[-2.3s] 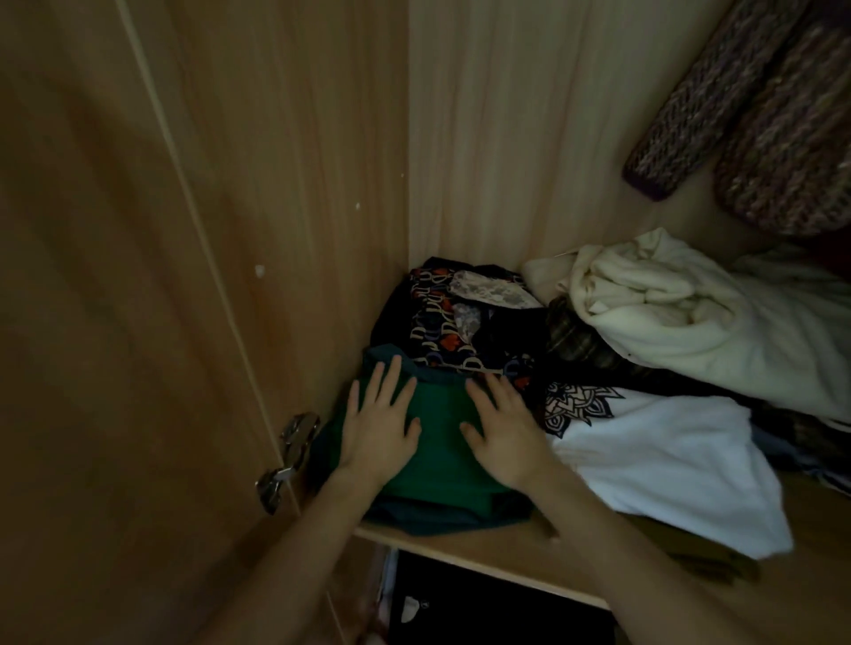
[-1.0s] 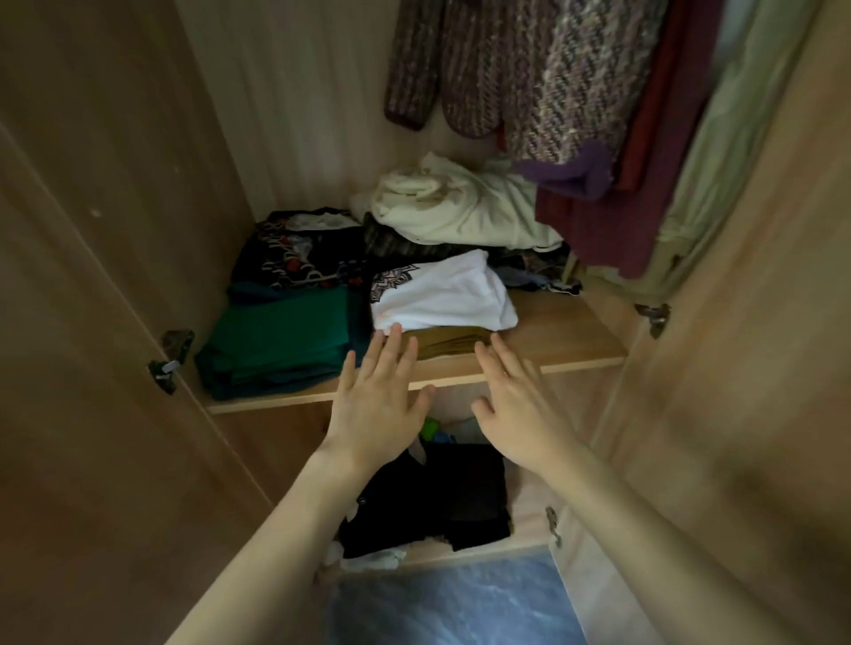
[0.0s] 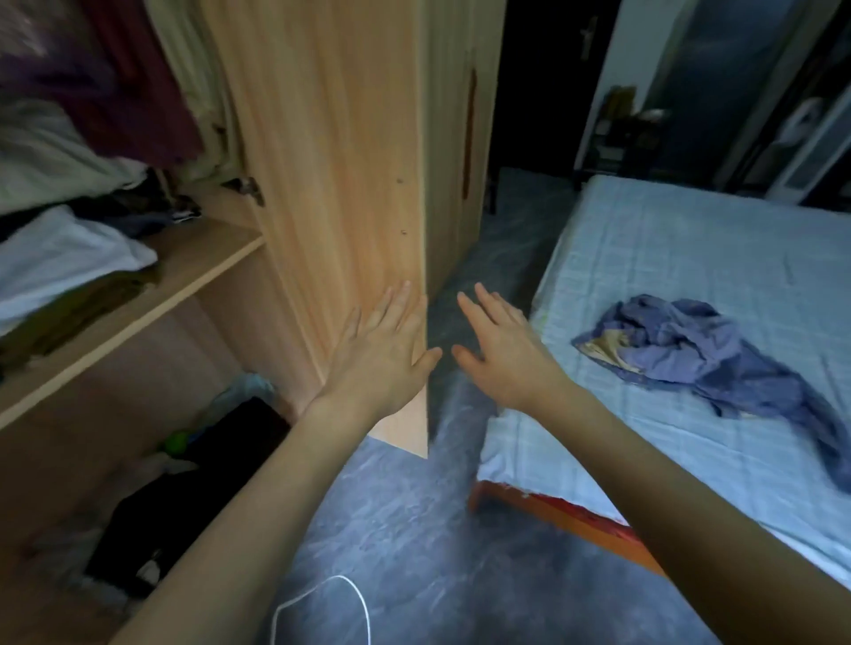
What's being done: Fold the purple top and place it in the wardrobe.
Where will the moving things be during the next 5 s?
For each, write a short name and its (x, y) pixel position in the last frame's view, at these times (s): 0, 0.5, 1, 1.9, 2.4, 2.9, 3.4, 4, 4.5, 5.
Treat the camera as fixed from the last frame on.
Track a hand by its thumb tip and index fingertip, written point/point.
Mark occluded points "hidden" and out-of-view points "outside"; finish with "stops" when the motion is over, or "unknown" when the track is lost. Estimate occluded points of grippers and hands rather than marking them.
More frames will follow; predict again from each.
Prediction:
purple polo top: (675, 338) (675, 338) (675, 338) (675, 338) (675, 338) (696, 357) (734, 332) outside outside outside
left hand: (438, 342)/(421, 287) (821, 409)/(813, 346) outside (737, 312)/(726, 294) (705, 321)/(700, 313) (677, 350)/(677, 352) (728, 280)/(736, 282) outside outside outside
right hand: (454, 346)/(463, 291) outside outside (790, 324)/(793, 303) (734, 325)/(733, 322) (718, 362)/(716, 364) (790, 310)/(798, 302) outside outside outside

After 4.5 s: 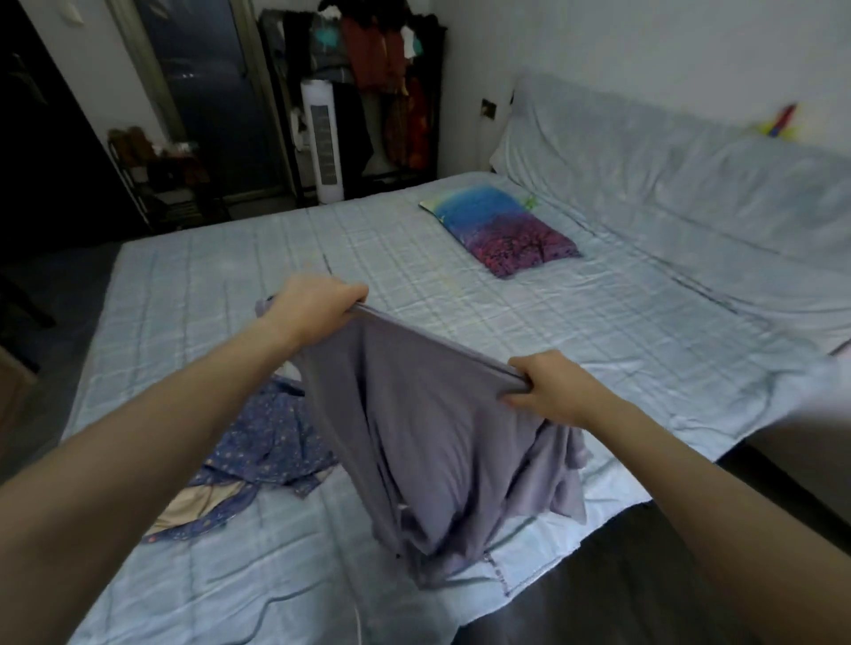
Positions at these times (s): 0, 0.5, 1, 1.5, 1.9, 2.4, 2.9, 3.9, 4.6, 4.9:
purple polo top: (432, 432) (531, 382) (488, 340) (505, 340) (466, 300) (421, 166) (446, 300) (442, 390) stops
left hand: (356, 307)/(350, 303) (413, 242)/(411, 247) (392, 221)/(390, 227) (384, 279)/(378, 281) (357, 226)/(343, 231) (323, 114)/(324, 117) (378, 360)/(379, 341) (473, 453)/(467, 439) (543, 406)/(543, 410) (537, 397)/(537, 408)
right hand: (501, 401)/(527, 394) (672, 363)/(666, 363) (658, 297)/(651, 298) (597, 277)/(612, 284) (542, 217)/(547, 229) (557, 113)/(547, 115) (575, 303)/(563, 291) (577, 412)/(575, 411) (571, 419)/(554, 397) (561, 380)/(553, 381)

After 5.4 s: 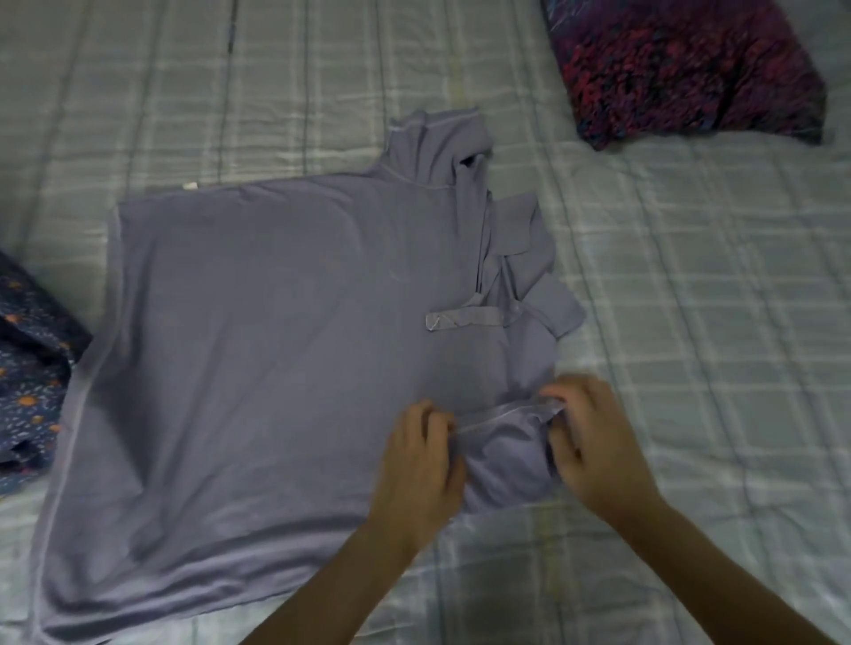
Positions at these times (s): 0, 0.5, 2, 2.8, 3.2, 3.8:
purple polo top: (306, 379) (309, 361) (372, 296) (362, 296) (378, 319) (444, 333)
left hand: (459, 456)/(453, 431) (444, 418)/(454, 386) (406, 129)/(389, 109) (406, 143)/(427, 154) (461, 202)/(479, 195) (589, 217)/(601, 223)
right hand: (552, 417)/(541, 392) (511, 412)/(513, 414) (480, 159)/(484, 156) (501, 132)/(508, 134) (577, 261)/(609, 261) (542, 323)/(550, 307)

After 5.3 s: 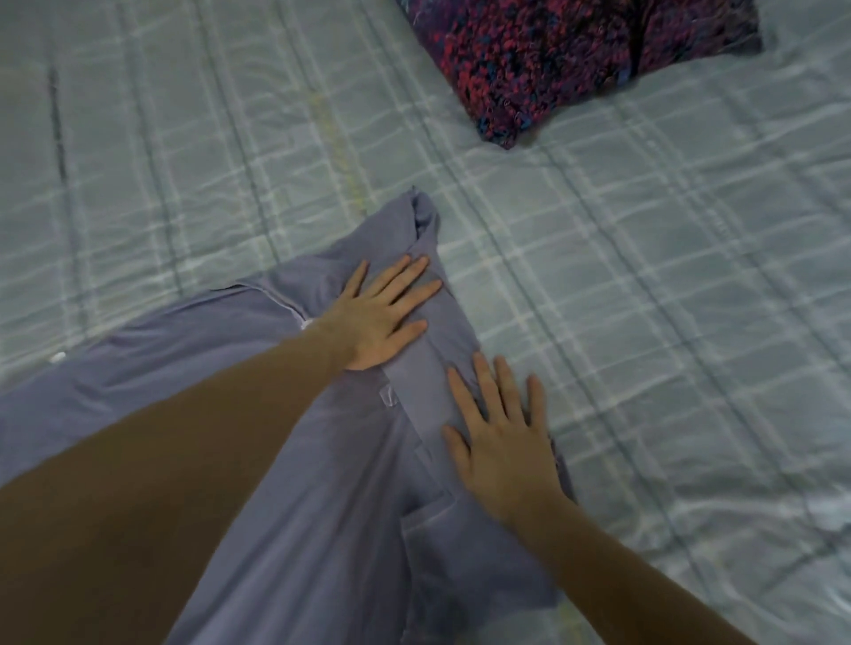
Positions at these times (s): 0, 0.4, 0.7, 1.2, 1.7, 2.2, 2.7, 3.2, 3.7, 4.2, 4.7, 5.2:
purple polo top: (312, 465) (295, 458) (296, 468) (311, 517) (169, 587) (155, 585) (181, 592) (157, 609) (160, 634) outside (165, 621) (209, 586)
left hand: (423, 321)/(435, 279) (414, 293)/(475, 264) (416, 279)/(458, 264) (395, 260)/(413, 265) (210, 306)/(222, 297) (145, 427)/(154, 380) (255, 378)/(244, 328) outside outside outside outside/(278, 586) (256, 386)/(249, 331)
right hand: (451, 430)/(461, 374) (469, 446)/(513, 405) (477, 455)/(520, 442) (469, 469)/(496, 478) (258, 622)/(261, 575) outside outside outside outside outside outside (361, 627)/(386, 528)

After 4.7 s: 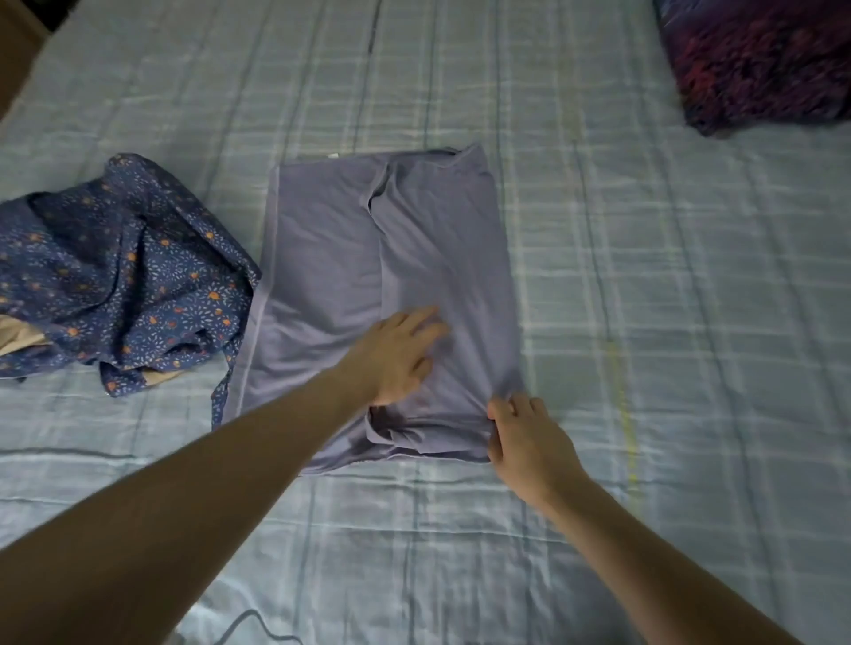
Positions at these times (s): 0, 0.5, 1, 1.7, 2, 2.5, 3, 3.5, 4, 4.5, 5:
purple polo top: (379, 306) (389, 317) (398, 308) (320, 262) (303, 293) (310, 299) (299, 293) (328, 322) (356, 429) (354, 357) (362, 344)
left hand: (426, 359)/(441, 329) (468, 212)/(476, 177) (467, 193)/(504, 176) (354, 109)/(374, 107) (263, 175)/(284, 163) (276, 430)/(305, 398) (256, 474)/(273, 441) (315, 474)/(335, 446) (329, 565)/(333, 572) (308, 295)/(311, 306) (334, 290)/(328, 269)
right hand: (496, 438)/(496, 417) (475, 388)/(507, 347) (479, 390)/(512, 349) (308, 378)/(319, 372) (204, 417)/(227, 407) (341, 496)/(330, 428) (345, 444)/(328, 438) (400, 436)/(396, 438) (434, 558)/(432, 569) (387, 277)/(378, 281) (388, 271)/(384, 252)

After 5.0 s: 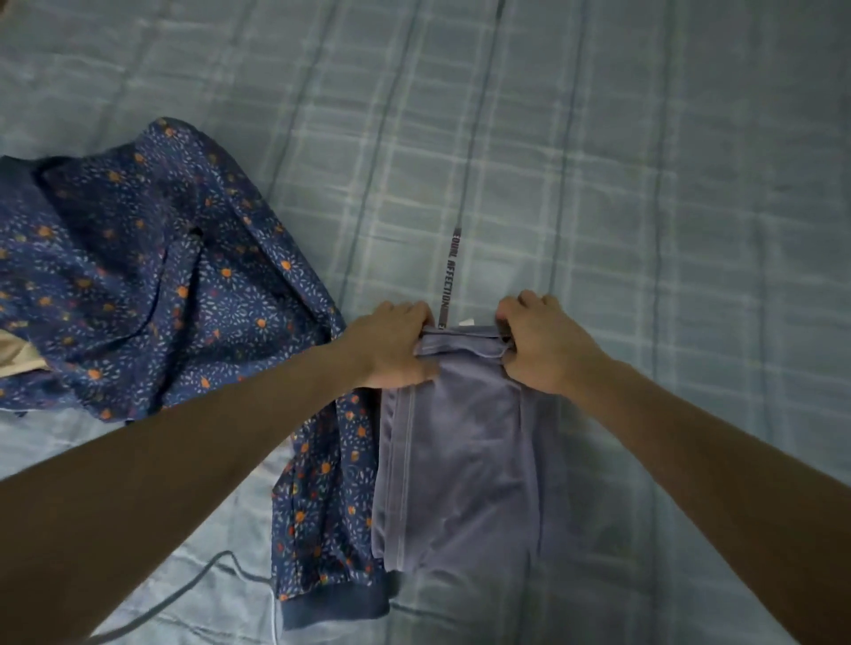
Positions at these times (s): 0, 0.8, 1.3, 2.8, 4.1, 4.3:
purple polo top: (465, 446) (803, 228) hidden hidden hidden hidden
left hand: (436, 367)/(427, 331) (496, 167)/(512, 91) unknown

